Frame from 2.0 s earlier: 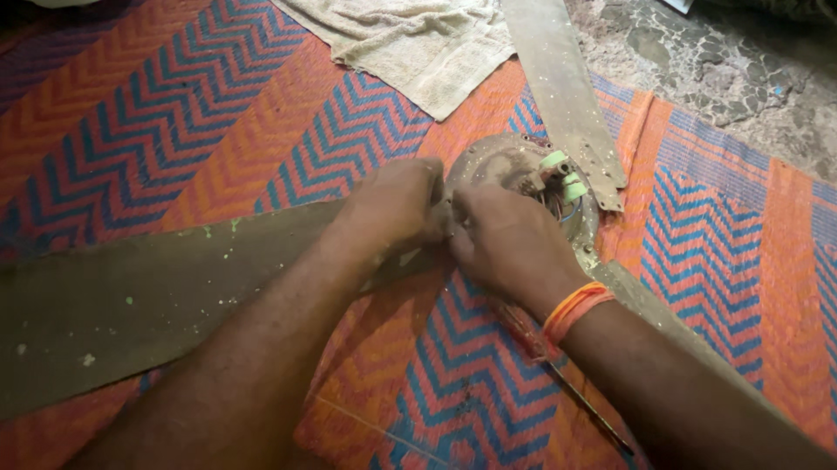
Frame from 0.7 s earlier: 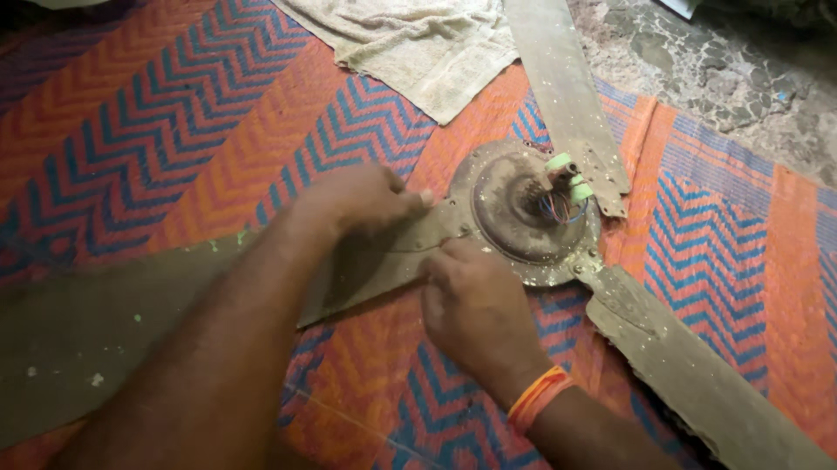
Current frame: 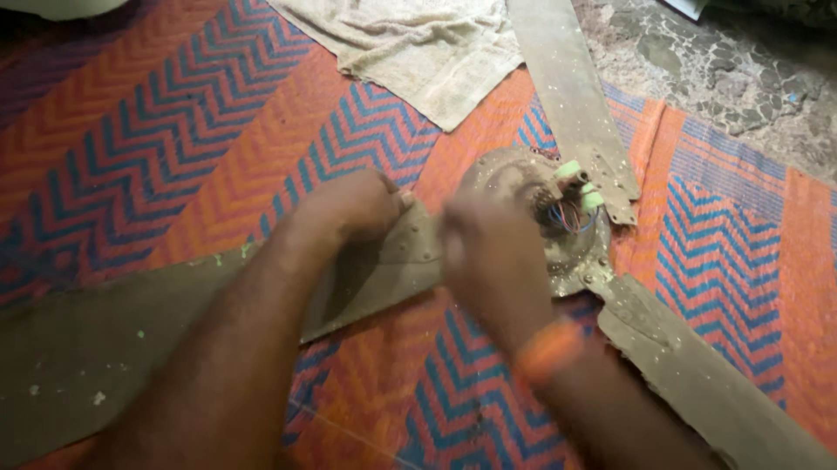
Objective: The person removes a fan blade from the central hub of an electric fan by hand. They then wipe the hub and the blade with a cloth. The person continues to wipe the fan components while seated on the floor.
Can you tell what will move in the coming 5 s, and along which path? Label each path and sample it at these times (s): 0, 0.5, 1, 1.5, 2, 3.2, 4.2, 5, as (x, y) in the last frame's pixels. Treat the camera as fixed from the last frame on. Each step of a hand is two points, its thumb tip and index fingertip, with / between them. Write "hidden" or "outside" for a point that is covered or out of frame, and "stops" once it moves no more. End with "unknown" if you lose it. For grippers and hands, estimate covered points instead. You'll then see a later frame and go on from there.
paint-flecked olive fan blade: (163, 326) (178, 299) (181, 303) (180, 307) (173, 300) (177, 312) (185, 308) (179, 311)
left hand: (410, 200)/(393, 213) (415, 200)/(402, 198) (413, 202)/(402, 199) (414, 202)/(400, 202) (482, 215)/(485, 180) (465, 209)/(461, 209) (453, 215)/(453, 213) (452, 219)/(449, 215)
right hand: (457, 231)/(453, 234) (376, 302)/(391, 253) (424, 311)/(408, 280) (447, 317)/(437, 312) (489, 194)/(495, 178) (489, 273)/(481, 238) (479, 221)/(475, 203) (485, 226)/(474, 209)

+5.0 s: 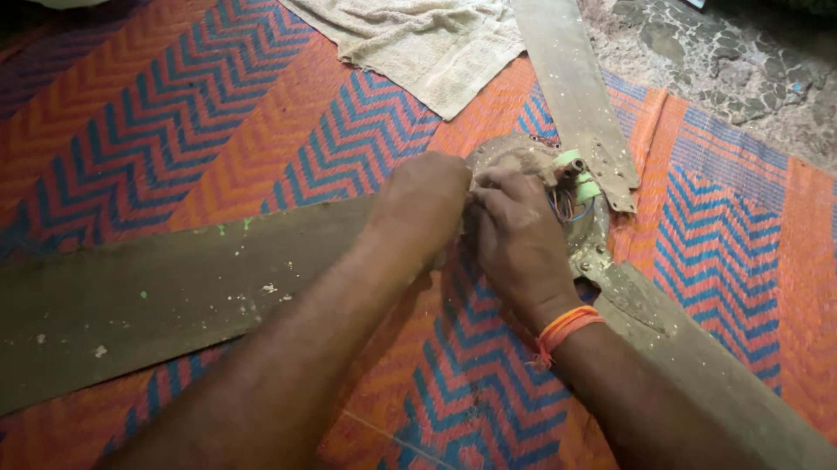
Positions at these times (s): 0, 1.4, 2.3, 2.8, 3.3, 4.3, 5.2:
paint-flecked olive fan blade: (183, 292) (182, 294) (179, 294) (181, 292) (187, 288) (175, 264) (168, 264)
left hand: (452, 204)/(449, 200) (459, 199)/(448, 196) (450, 193)/(438, 190) (414, 241)/(416, 189) (425, 262)/(423, 175) (402, 271)/(426, 214) (411, 254)/(425, 212)
right hand: (484, 209)/(473, 193) (460, 207)/(464, 199) (459, 202)/(458, 191) (449, 209)/(464, 209) (453, 201)/(461, 201) (454, 202)/(460, 202) (452, 200)/(453, 199)

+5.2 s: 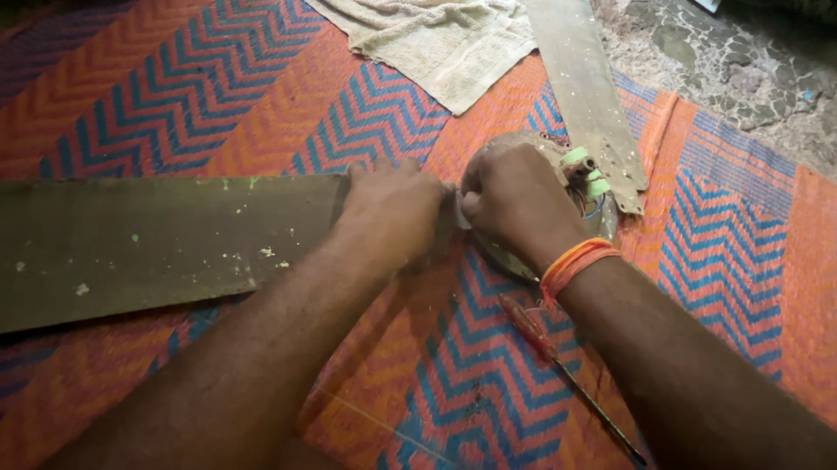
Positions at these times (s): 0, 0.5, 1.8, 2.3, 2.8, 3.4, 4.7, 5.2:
paint-flecked olive fan blade: (183, 242) (182, 243) (186, 249) (182, 252) (183, 252) (181, 253) (186, 249) (183, 262)
left hand: (423, 245)/(438, 204) (424, 245)/(436, 207) (428, 237)/(434, 206) (435, 230)/(437, 203) (434, 231)/(436, 201) (436, 228)/(437, 201) (423, 242)/(436, 206) (436, 231)/(435, 204)

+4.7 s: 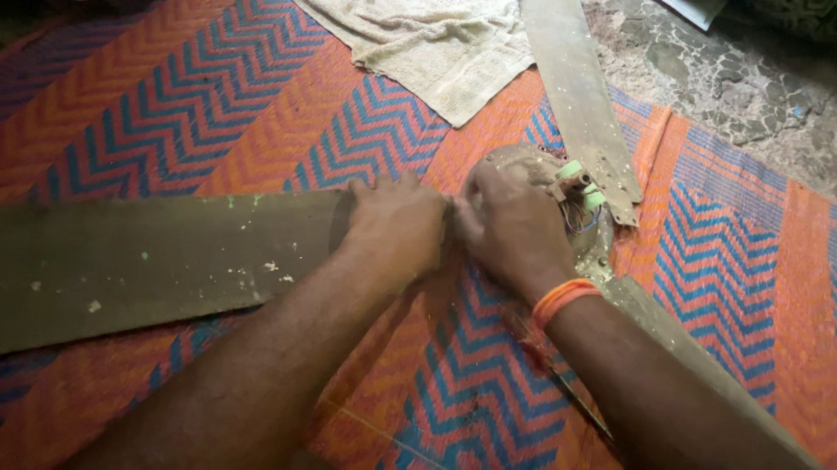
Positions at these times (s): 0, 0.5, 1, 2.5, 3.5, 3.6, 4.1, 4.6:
paint-flecked olive fan blade: (188, 257) (186, 269) (189, 270) (185, 259) (190, 257) (190, 258) (188, 236) (187, 240)
left hand: (423, 251)/(436, 216) (435, 240)/(434, 214) (434, 233)/(440, 209) (432, 243)/(435, 216) (434, 244)/(440, 214) (435, 250)/(442, 215) (445, 227)/(436, 208) (436, 238)/(433, 214)

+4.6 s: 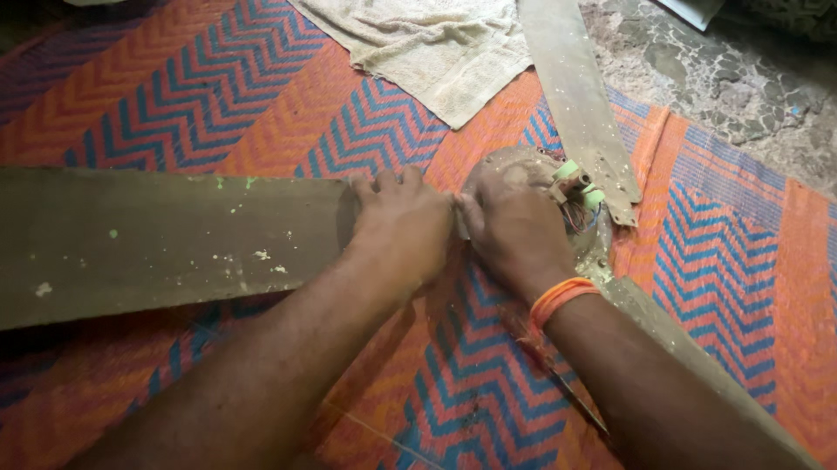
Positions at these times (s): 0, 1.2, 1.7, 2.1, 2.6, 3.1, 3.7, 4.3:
paint-flecked olive fan blade: (183, 240) (198, 258) (196, 266) (195, 257) (192, 257) (195, 268) stops
left hand: (434, 238)/(431, 215) (432, 239)/(436, 214) (430, 240)/(434, 213) (434, 242)/(436, 211) (431, 238)/(435, 214) (450, 248)/(439, 214) (466, 209)/(457, 195) (470, 212)/(457, 198)
right hand: (458, 196)/(479, 194) (463, 198)/(477, 193) (465, 203)/(475, 197) (463, 207)/(476, 192) (461, 196)/(478, 195) (472, 234)/(484, 226) (469, 232)/(489, 228) (472, 229)/(493, 227)

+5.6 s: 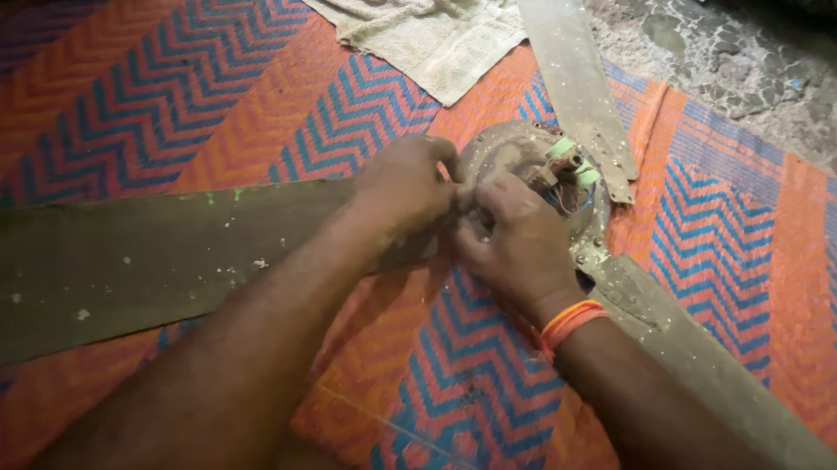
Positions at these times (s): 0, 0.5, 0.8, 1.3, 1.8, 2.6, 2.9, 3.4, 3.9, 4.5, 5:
paint-flecked olive fan blade: (183, 257) (184, 256) (183, 256) (192, 256) (196, 256) (207, 257) (205, 256) (199, 256) (195, 255) (195, 255) (211, 252)
left hand: (455, 193)/(451, 181) (458, 194)/(453, 180) (457, 194)/(452, 182) (458, 198)/(450, 182) (452, 193)/(455, 186) (464, 196)/(453, 192) (464, 189)/(460, 186) (462, 196)/(447, 182) (459, 193)/(453, 186) (461, 182)/(448, 175) (451, 174)/(454, 152)
right hand: (461, 217)/(476, 208) (458, 219)/(476, 208) (456, 211)/(483, 211) (454, 215)/(483, 213) (456, 210)/(479, 217) (458, 219)/(482, 214) (464, 216)/(478, 217) (464, 218)/(480, 212) (460, 213)/(481, 214) (461, 207)/(480, 210) (567, 101)/(562, 99)

